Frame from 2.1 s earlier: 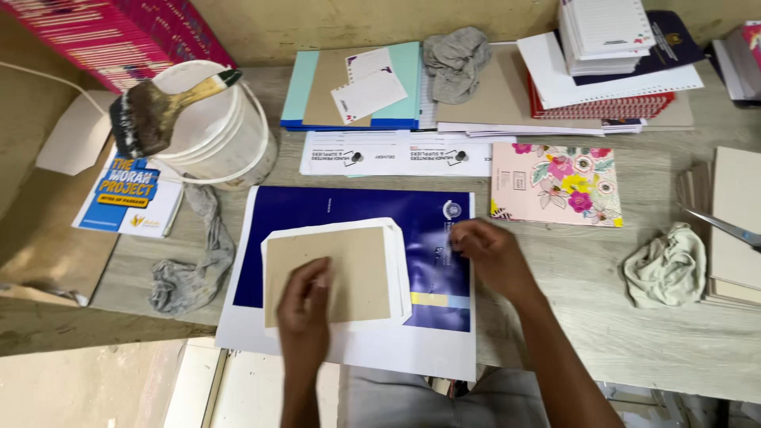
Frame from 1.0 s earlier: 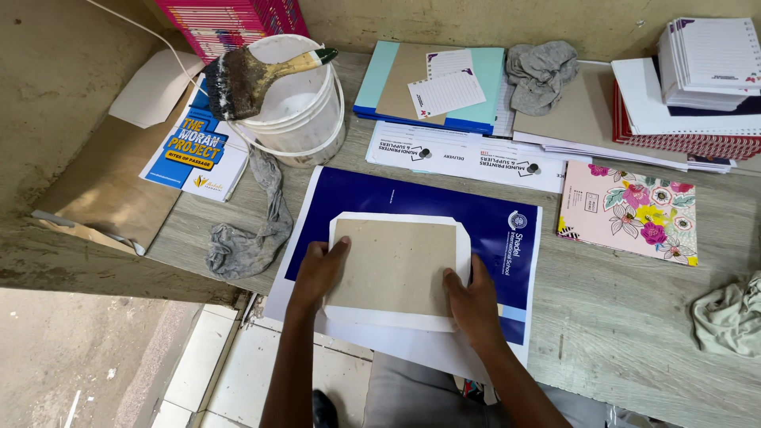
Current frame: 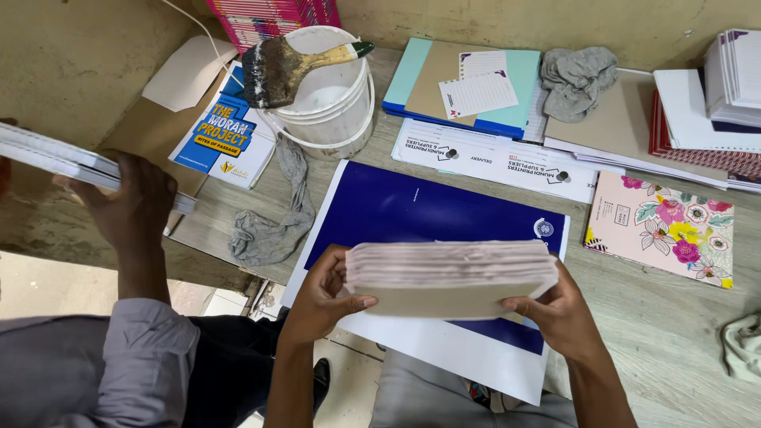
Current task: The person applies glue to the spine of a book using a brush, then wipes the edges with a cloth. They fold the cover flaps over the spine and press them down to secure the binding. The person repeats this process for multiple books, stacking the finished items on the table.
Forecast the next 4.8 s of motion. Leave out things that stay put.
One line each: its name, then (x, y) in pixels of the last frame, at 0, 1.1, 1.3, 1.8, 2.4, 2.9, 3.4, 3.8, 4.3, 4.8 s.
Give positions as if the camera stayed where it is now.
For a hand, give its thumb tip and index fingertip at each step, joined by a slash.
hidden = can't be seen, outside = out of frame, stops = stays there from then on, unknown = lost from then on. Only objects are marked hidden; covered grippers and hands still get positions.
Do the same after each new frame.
wide glue brush with wooden handle: (297, 67) (297, 67) (297, 67) (297, 67) (297, 67) (297, 67) (296, 56) (566, 204) (564, 248) (520, 297)
stack of cover boards with white flaps: (449, 281) (432, 274) (435, 273) (448, 273) (440, 277) (441, 261) stops
left hand: (372, 300)/(362, 264) (385, 235)/(380, 237) (388, 235)/(381, 243) (388, 257)/(382, 263) (378, 280)/(369, 295) (356, 264)/(347, 280) (321, 47)/(323, 42) (552, 224)/(583, 250) (590, 277)/(570, 245) (440, 302)/(469, 260)
right hand: (506, 303)/(521, 254) (559, 297)/(568, 293) (540, 292)/(535, 286) (542, 256)/(539, 234) (495, 324)/(490, 317) (511, 321)/(501, 322) (536, 333)/(524, 322) (498, 288)/(531, 247) (527, 332)/(529, 305) (520, 304)/(506, 296)

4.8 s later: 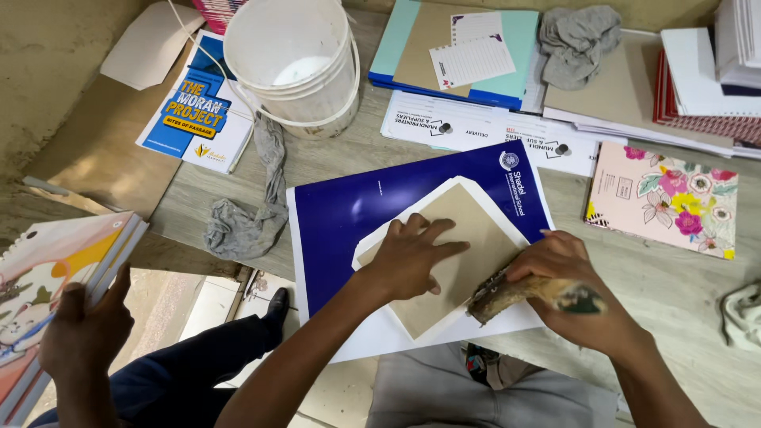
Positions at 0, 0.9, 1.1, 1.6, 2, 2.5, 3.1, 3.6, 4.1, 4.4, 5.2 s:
wide glue brush with wooden handle: (526, 288) (435, 360) (518, 292) (510, 314) (429, 389) (511, 310) (584, 220) (486, 155) (522, 183) (521, 175) (390, 206)
left hand: (438, 292)/(466, 246) (435, 290)/(462, 242) (436, 291)/(463, 243) (435, 286)/(462, 248) (434, 287)/(459, 248) (437, 286)/(463, 248) (450, 281)/(462, 247) stops
right hand: (524, 293)/(510, 285) (437, 350)/(427, 351) (520, 293)/(512, 286) (497, 301)/(486, 295) (419, 414)/(420, 397) (495, 298)/(490, 297) (576, 233)/(584, 232) (488, 167)/(498, 171) (521, 187)/(530, 190) (517, 183)/(528, 181) (402, 210)/(388, 202)

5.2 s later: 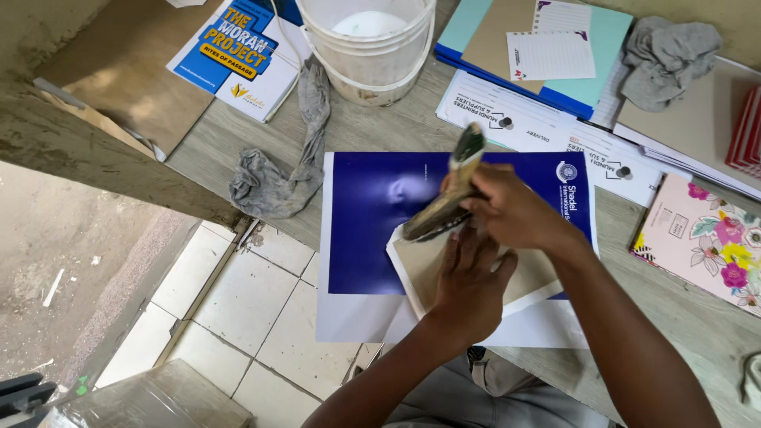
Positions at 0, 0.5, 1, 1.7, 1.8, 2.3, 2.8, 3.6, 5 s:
wide glue brush with wooden handle: (452, 200) (413, 207) (499, 170) (654, 176) (656, 207) (429, 218) (540, 378) (537, 375) outside
left hand: (489, 294)/(511, 258) (491, 292)/(510, 263) (486, 296)/(507, 259) (488, 288)/(505, 255) (488, 286)/(506, 254) (533, 292)/(521, 254) (502, 247)/(495, 238) (530, 245)/(494, 236) (476, 278)/(487, 280)
right hand: (461, 207)/(449, 195) (425, 207)/(430, 205) (506, 172)/(492, 162) (642, 185)/(660, 181) (658, 222)/(679, 209) (419, 247)/(433, 227) (518, 399)/(541, 366) (530, 390)/(525, 354) outside

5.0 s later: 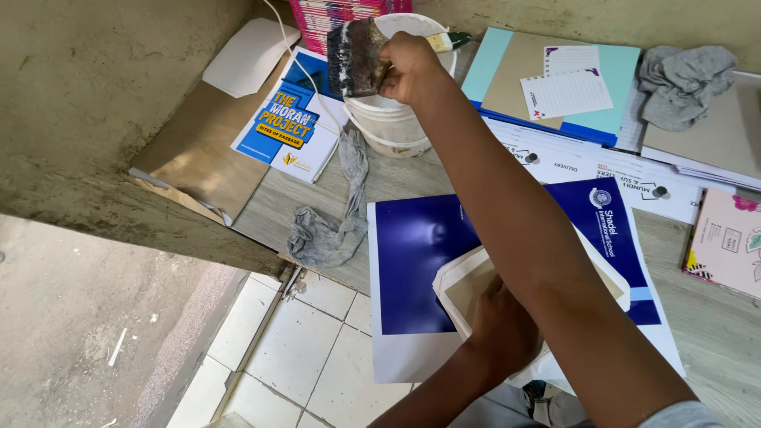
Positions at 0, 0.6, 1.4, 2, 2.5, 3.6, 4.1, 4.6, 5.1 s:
wide glue brush with wooden handle: (383, 55) (357, 44) stops
single cover board with floral paper flaps: hidden hidden (531, 299) (599, 336) outside (712, 381) (714, 401) (731, 403) (723, 404)
left hand: (524, 311)/(535, 313) (555, 332)/(536, 297) (550, 332)/(548, 301) outside (467, 362)/(465, 362) (692, 327)/(703, 308) (737, 389)/outside (757, 388)/outside (750, 398)/(742, 340)
right hand: (384, 53)/(379, 54) (632, 308)/(633, 302) (576, 350)/(569, 356) (640, 357)/(638, 339) outside (753, 388)/outside outside outside outside

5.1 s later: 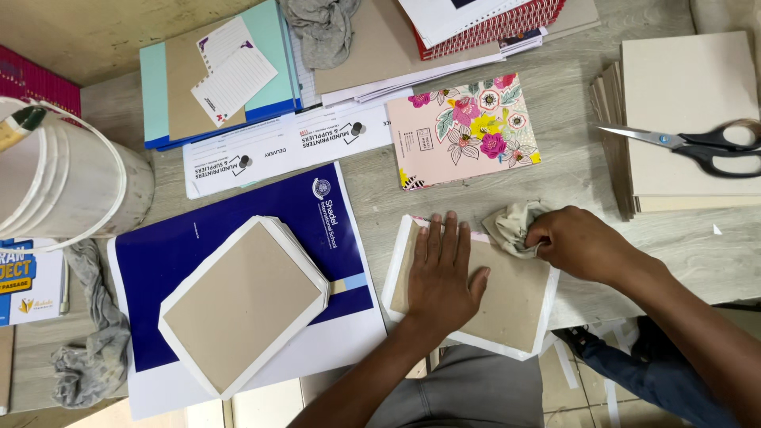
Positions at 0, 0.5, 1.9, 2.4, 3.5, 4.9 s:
single cover board with floral paper flaps: (472, 287) (471, 287) (465, 283) (512, 347) (460, 282) (477, 297)
crumpled pale greenish-white cloth: (515, 227) (485, 218) (590, 204) (590, 204) (590, 204) (549, 251)
left hand: (487, 269)/(463, 223) (485, 274)/(445, 242) (482, 278)/(456, 227) (508, 317)/(463, 285) (499, 278)/(520, 251) (498, 284)/(478, 231)
right hand: (546, 248)/(528, 250) (508, 238)/(495, 240) (573, 270)/(614, 206) (543, 361)/(549, 346) (511, 286)/(529, 271) (550, 284)/(544, 287)

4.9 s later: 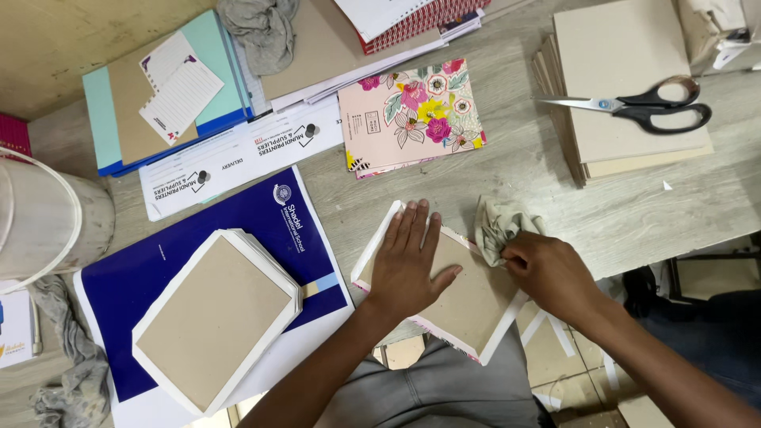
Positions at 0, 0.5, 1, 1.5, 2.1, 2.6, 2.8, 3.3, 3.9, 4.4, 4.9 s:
single cover board with floral paper flaps: (442, 283) (432, 280) (436, 282) (433, 282) (435, 283) (435, 286) (435, 290) (452, 304) (499, 372) (489, 374) (492, 384)
crumpled pale greenish-white cloth: (504, 228) (463, 212) (397, 181) (493, 229) (405, 173) (519, 238) (551, 223) (558, 238) stops
left hand: (460, 267)/(436, 218) (447, 257)/(436, 227) (429, 260)/(431, 245) (423, 262)/(431, 224) (420, 259)/(421, 257) (408, 266)/(417, 261) (403, 323)/(415, 336) (457, 355)/(465, 361) (426, 320)/(435, 331) (435, 330)/(432, 338) (397, 353)/(434, 280)
right hand: (513, 260)/(507, 264) (477, 245)/(469, 251) (414, 209)/(418, 220) (510, 265)/(517, 274) (402, 213)/(408, 220) (521, 264)/(526, 274) (560, 222)/(555, 205) (420, 235)/(455, 244) (441, 325)/(456, 334) (443, 339)/(454, 341) (503, 326)/(507, 346)

